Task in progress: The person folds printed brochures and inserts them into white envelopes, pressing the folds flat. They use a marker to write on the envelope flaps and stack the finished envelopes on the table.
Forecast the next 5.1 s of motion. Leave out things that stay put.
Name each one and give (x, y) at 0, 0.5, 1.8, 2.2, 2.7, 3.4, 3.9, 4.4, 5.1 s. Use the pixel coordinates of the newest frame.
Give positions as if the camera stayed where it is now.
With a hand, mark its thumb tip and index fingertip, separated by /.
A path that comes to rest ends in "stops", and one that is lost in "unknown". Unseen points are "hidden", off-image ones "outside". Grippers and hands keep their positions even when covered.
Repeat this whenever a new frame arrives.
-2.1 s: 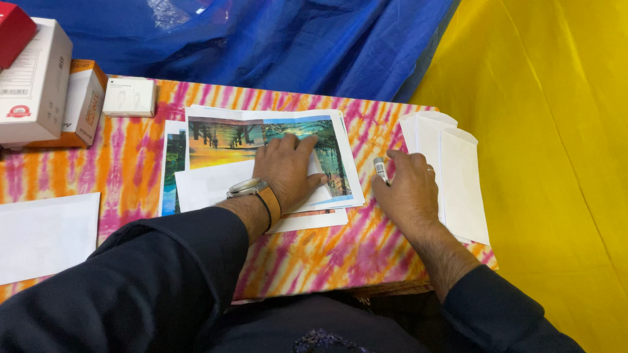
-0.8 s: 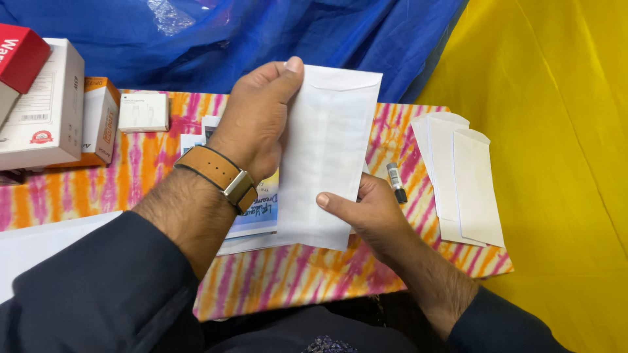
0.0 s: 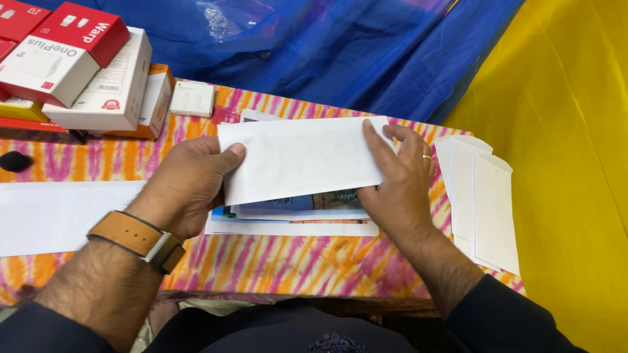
sealed white envelope: (304, 160) (213, 177) (153, 172) (117, 165) (36, 201) (85, 202) stops
colorful printed brochure: (294, 201) (294, 201) (294, 201) (294, 201) (294, 201) (294, 201) (329, 152) (324, 153) (321, 154)
left hand: (240, 145)/(251, 156) (143, 160)/(154, 168) (75, 198)/(104, 186) (23, 197)/(44, 194) outside (143, 164)/(121, 151) (250, 171)/(228, 155) (253, 174)/(233, 152) (246, 173)/(232, 179)
right hand: (374, 179)/(369, 126) (305, 179)/(299, 170) (261, 173)/(261, 164) (260, 180)/(254, 170) (275, 189)/(270, 181) (341, 194)/(341, 183) (341, 222)/(341, 195) (338, 224)/(339, 194) (427, 185)/(444, 170)

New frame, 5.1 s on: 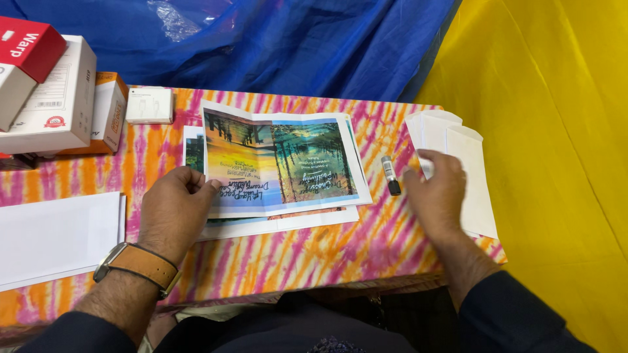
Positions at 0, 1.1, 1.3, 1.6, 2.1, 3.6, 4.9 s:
colorful printed brochure: (279, 162) (278, 165) (279, 165) (281, 167) (277, 165) (297, 155) (300, 154)
white envelope with open flap: (472, 181) (453, 165) (455, 146) (430, 166) (422, 165) stops
left hand: (216, 184)/(203, 192) (211, 195)/(193, 194) (214, 195)/(198, 197) (214, 196)/(205, 205) (216, 192)/(195, 178) (292, 206)/(290, 177) (288, 215)/(284, 204)
right hand: (404, 176)/(420, 158) (471, 164)/(479, 158) (475, 151)/(480, 145) (449, 169)/(461, 155) (347, 192)/(346, 175) (303, 231)/(295, 210) (329, 182)/(329, 159)

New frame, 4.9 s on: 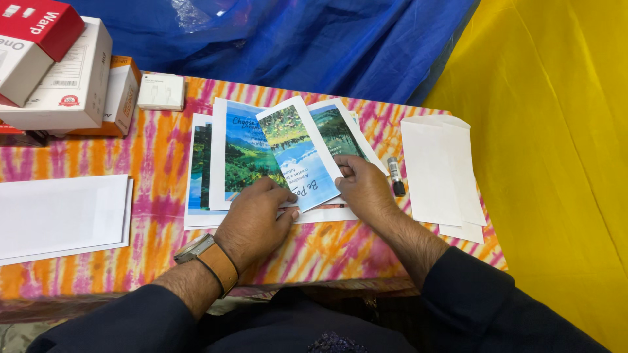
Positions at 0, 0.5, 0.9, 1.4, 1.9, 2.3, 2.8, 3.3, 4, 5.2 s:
colorful printed brochure: (312, 152) (306, 155) (296, 149) (296, 147) (299, 149) stops
left hand: (296, 213)/(292, 201) (294, 210)/(288, 170) (305, 215)/(301, 177) (309, 216)/(295, 170) (312, 216)/(295, 169) (328, 228)/(322, 184) (287, 227)/(284, 185) (291, 220)/(283, 183) (271, 211)/(256, 185) (316, 221)/(311, 187)
right hand: (337, 181)/(338, 159) (354, 164)/(333, 155) (322, 176)/(311, 158) (318, 195)/(315, 177) (341, 194)/(344, 175) (335, 198)/(346, 174) (329, 201)/(346, 174) (301, 215)/(302, 186) (346, 199)/(352, 185) (350, 202)/(352, 184)

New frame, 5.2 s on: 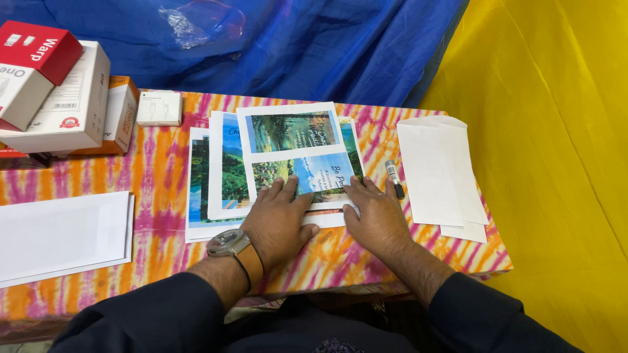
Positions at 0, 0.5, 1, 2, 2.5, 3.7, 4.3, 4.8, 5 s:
colorful printed brochure: (295, 157) (295, 154) (296, 156) (301, 161) (301, 156) (295, 175) (296, 179) (292, 182) (291, 184)
left hand: (314, 227)/(307, 194) (313, 228)/(311, 189) (312, 231)/(309, 193) (311, 233)/(311, 192) (306, 228)/(303, 188) (309, 221)/(298, 180) (299, 194)/(288, 157) (297, 193)/(277, 154) (297, 195)/(264, 152)
right hand: (347, 207)/(348, 189) (346, 207)/(349, 186) (345, 212)/(345, 194) (349, 144)/(367, 122) (346, 145)/(347, 135) (306, 196)/(301, 165) (322, 194)/(309, 163) (309, 184)/(314, 155) (315, 183)/(323, 154)

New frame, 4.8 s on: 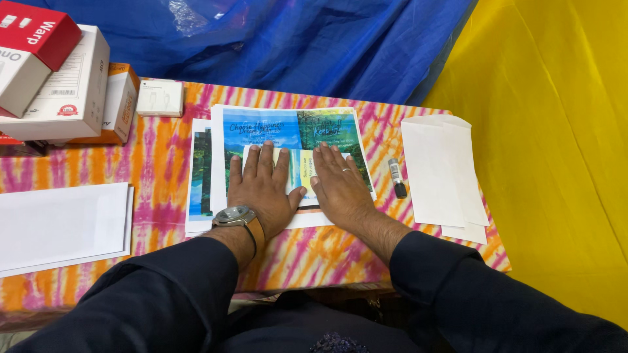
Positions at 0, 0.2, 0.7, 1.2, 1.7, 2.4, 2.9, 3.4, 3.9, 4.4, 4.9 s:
marker with black cap: (396, 178) (396, 178) (383, 158) (370, 137) (294, 136) (330, 140) (362, 145) (334, 167) (316, 180) (315, 155) (311, 131)
colorful printed brochure: (297, 176) (296, 178) (299, 176) (295, 174) (292, 177) (292, 178) (292, 176) (294, 171) (281, 183) (276, 174) (276, 172)
left hand: (302, 187)/(283, 148) (302, 189)/(270, 146) (298, 186)/(258, 144) (293, 188)/(267, 147) (292, 189)/(267, 149) (291, 190)/(267, 151) (291, 191)/(266, 151) (285, 188)/(264, 155) (276, 184)/(259, 159) (302, 205)/(298, 172) unknown
right hand: (314, 179)/(319, 150) (320, 178)/(328, 149) (353, 170)/(365, 149) (365, 146)/(372, 138) (292, 137)/(295, 127) (330, 142)/(334, 130) (362, 147)/(366, 139) (327, 156)/(339, 156) (323, 159)/(318, 177) (311, 156)/(323, 145) (305, 141)/(312, 125)

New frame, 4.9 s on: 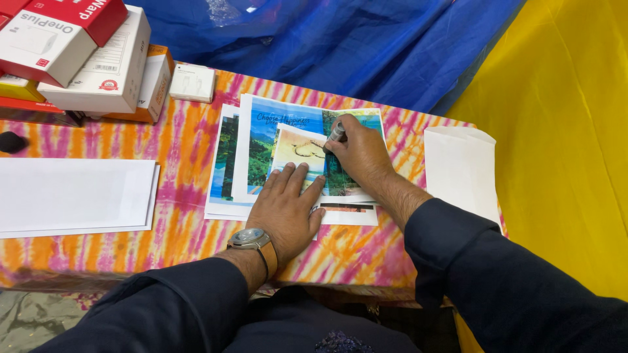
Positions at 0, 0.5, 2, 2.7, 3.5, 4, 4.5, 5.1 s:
marker with black cap: (335, 135) (382, 133) (420, 185) (420, 185) (420, 185) (420, 185) hidden hidden
colorful printed brochure: (296, 173) (296, 171) (326, 181) (304, 175) (324, 145) (315, 164) (373, 139) (383, 147)
white envelope with open flap: (452, 177) (452, 177) (452, 177) (454, 181) (373, 149) (297, 221) (278, 194) (245, 170)
right hand: (327, 145)/(335, 129) (369, 139)/(384, 123) (351, 166)/(348, 175) (442, 195)/(481, 180) (389, 155)/(384, 145) (348, 175)/(335, 183) (396, 155)/(383, 160) (395, 166)/(389, 164)

